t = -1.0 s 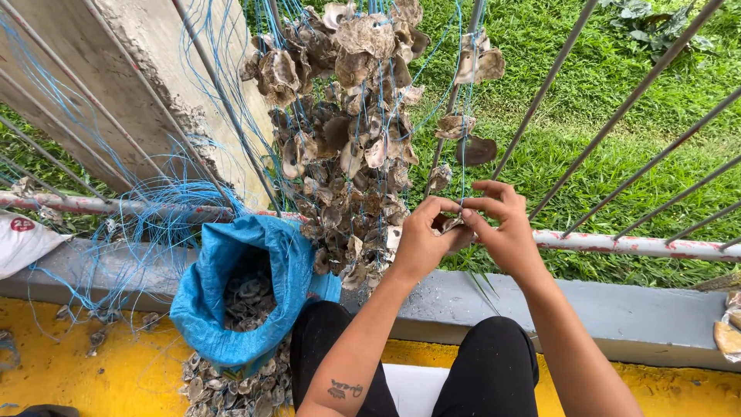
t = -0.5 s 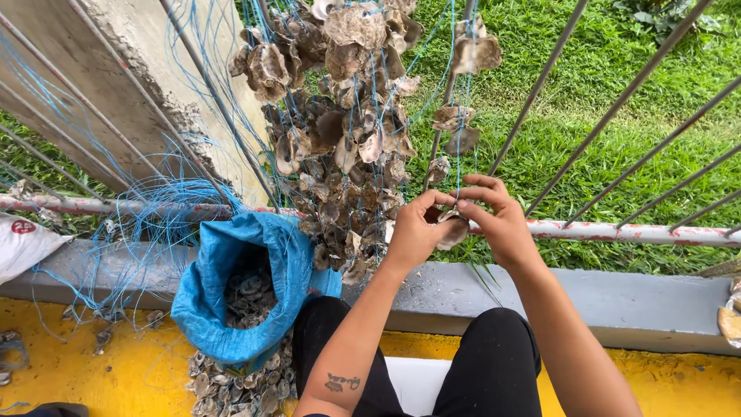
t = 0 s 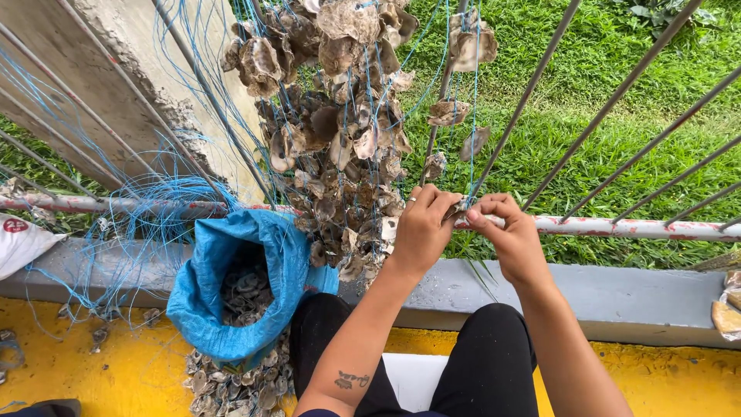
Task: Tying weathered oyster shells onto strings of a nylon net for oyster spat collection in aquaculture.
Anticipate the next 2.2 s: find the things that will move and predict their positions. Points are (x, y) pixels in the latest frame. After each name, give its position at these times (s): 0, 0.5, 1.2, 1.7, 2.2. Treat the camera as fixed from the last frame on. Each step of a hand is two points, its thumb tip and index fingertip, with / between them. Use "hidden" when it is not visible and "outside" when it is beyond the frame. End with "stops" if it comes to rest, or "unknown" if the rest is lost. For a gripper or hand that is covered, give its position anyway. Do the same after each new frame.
weathered oyster shell: (455, 213) (443, 211) (455, 217) (432, 217) (430, 183)
blue nylon string with tied shells: (474, 139) (461, 140) (459, 142) (452, 135) (445, 134)
left hand: (458, 215)/(458, 197) (452, 209)/(445, 193) (464, 214)/(453, 201) (444, 221)/(431, 188) (447, 216)/(448, 219)
right hand: (471, 216)/(471, 213) (465, 248)/(460, 243) (457, 263)/(454, 261) (456, 233)/(455, 228) (462, 247)/(464, 241)

